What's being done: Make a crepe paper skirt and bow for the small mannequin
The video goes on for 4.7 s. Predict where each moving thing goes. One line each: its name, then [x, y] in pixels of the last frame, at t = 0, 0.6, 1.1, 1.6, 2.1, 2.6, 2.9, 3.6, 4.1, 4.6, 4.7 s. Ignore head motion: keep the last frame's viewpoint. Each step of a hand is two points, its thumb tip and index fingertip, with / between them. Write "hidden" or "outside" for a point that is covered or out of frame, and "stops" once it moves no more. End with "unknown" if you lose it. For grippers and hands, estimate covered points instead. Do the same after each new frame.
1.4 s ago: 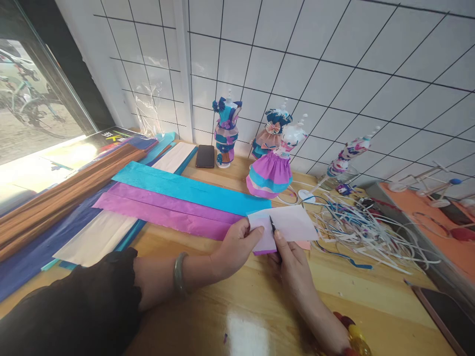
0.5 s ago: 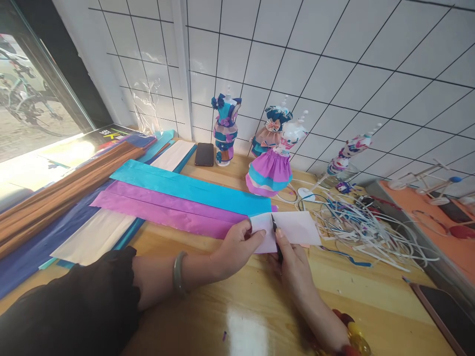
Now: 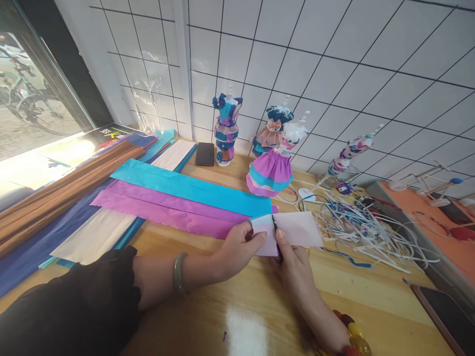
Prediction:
black-handled scissors: [278, 238] [282, 235] [290, 229] [291, 234] [293, 241] [295, 250] stops
small layered stack of white, purple and blue crepe paper: [264, 235] [264, 233] [259, 223] [267, 241] [264, 243] [267, 246] [269, 238] [265, 259] [261, 256] stops
pale pink-white crepe paper piece: [300, 229] [303, 224] [301, 217] [279, 220] stops
left hand: [270, 235]/[274, 227] [267, 233]/[267, 231] [267, 224]/[268, 222] [273, 241]/[274, 240] [272, 242]/[269, 244] [277, 246]/[269, 245] [273, 232]/[271, 240] [262, 220]/[260, 227] [268, 228]/[261, 240] [266, 225]/[259, 240] [263, 222]/[255, 236]
right hand: [277, 230]/[271, 239] [284, 227]/[280, 245] [279, 231]/[278, 234] [288, 235]/[283, 221] [278, 246]/[272, 244] [282, 236]/[283, 230] [287, 230]/[292, 221] [272, 242]/[273, 233] [273, 239]/[272, 225] [274, 240]/[273, 228] [274, 243]/[273, 230]

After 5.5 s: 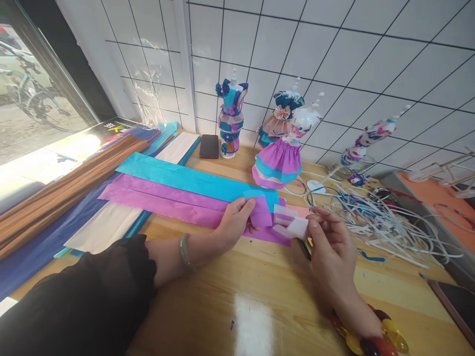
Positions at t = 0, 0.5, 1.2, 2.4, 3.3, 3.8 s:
small layered stack of white, purple and blue crepe paper: [260, 211] [270, 247] [273, 246] [276, 236] [273, 236] [263, 218]
left hand: [257, 200]/[253, 212] [275, 222]/[268, 235] [282, 232]/[278, 240] [285, 234]/[284, 234] [282, 231]/[281, 234] [266, 209]/[267, 210]
right hand: [312, 222]/[315, 210] [282, 238]/[282, 219] [282, 236]/[286, 217] [285, 227]/[286, 229] [285, 223]/[281, 217] [273, 240]/[269, 227]

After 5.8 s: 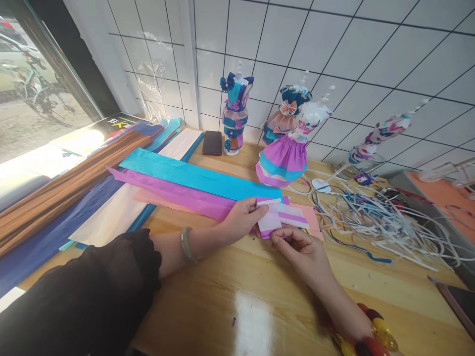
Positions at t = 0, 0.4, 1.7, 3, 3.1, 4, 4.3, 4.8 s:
left hand: [272, 208]/[271, 208] [272, 215]/[275, 208] [271, 213]/[269, 216] [271, 215]/[266, 219] [271, 215]/[266, 220] [277, 217]/[271, 223] [276, 217]/[265, 223] [277, 218]/[269, 224]
right hand: [273, 238]/[272, 241] [273, 238]/[271, 243] [271, 240]/[269, 236] [275, 242]/[264, 234] [276, 242]/[265, 236] [272, 240]/[267, 239] stops

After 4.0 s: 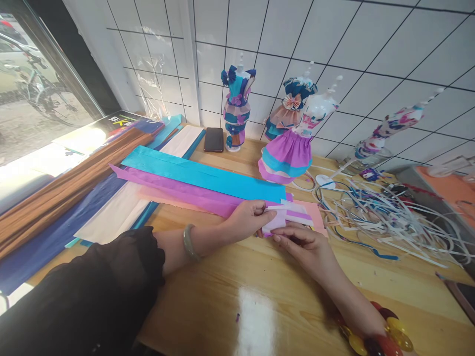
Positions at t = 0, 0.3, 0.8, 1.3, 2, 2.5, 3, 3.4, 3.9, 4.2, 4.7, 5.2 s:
left hand: [280, 214]/[274, 219] [280, 214]/[268, 220] [281, 215]/[272, 221] [278, 218]/[266, 224] [279, 218]/[267, 222] [282, 215]/[275, 221] [281, 216]/[273, 223] [283, 217]/[276, 225] [284, 219]/[274, 226] [283, 219]/[271, 228] [284, 223]/[275, 231] [283, 224]/[274, 232]
right hand: [276, 237]/[270, 236] [276, 237]/[270, 235] [274, 238]/[269, 236] [273, 239]/[270, 239] [275, 237]/[274, 233] [282, 238]/[271, 230] [282, 239]/[272, 231] [286, 235]/[276, 233] [284, 239]/[275, 236] [283, 238]/[272, 234] [281, 236]/[274, 234] [279, 236]/[275, 236]

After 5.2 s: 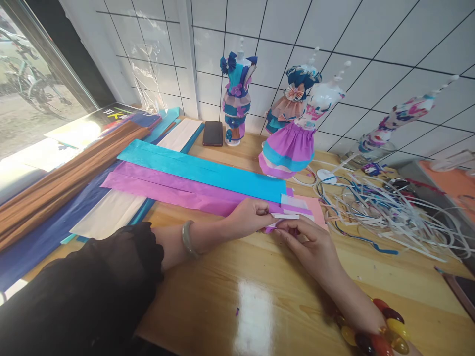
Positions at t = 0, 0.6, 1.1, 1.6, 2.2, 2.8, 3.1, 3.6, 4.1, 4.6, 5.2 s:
small layered stack of white, purple and blue crepe paper: [281, 218] [280, 216] [276, 212] [280, 213] [284, 213] [288, 210] [286, 209] [285, 208] [282, 207] stops
left hand: [283, 219]/[274, 227] [281, 218]/[270, 224] [282, 212]/[273, 215] [284, 211]/[281, 211] [282, 210]/[277, 195] [285, 226]/[287, 195] [283, 219]/[283, 196] [281, 218]/[282, 198] [283, 222]/[285, 194] stops
right hand: [279, 232]/[275, 232] [281, 230]/[276, 224] [283, 231]/[273, 225] [282, 228]/[285, 218] [282, 229]/[289, 221] [286, 224]/[294, 218] [288, 223]/[294, 218] [288, 223]/[291, 218] [286, 225]/[287, 219] stops

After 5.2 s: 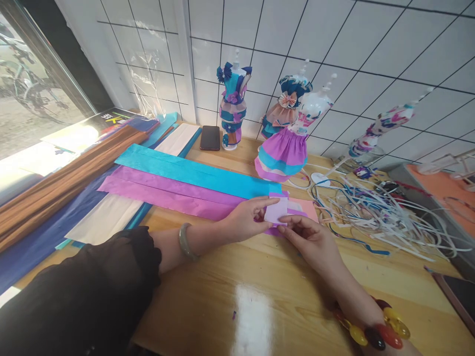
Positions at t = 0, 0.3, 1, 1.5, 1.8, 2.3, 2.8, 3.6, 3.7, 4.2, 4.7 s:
left hand: [276, 227]/[282, 200] [277, 226]/[281, 198] [278, 229]/[278, 198] [274, 227]/[279, 215] [275, 223]/[275, 220] [279, 225]/[279, 207] [281, 223]/[281, 221] [282, 223]/[282, 223] [282, 223]/[281, 223] [279, 221]/[274, 216] [278, 221]/[278, 210]
right hand: [279, 228]/[279, 222] [283, 227]/[278, 219] [289, 226]/[279, 222] stops

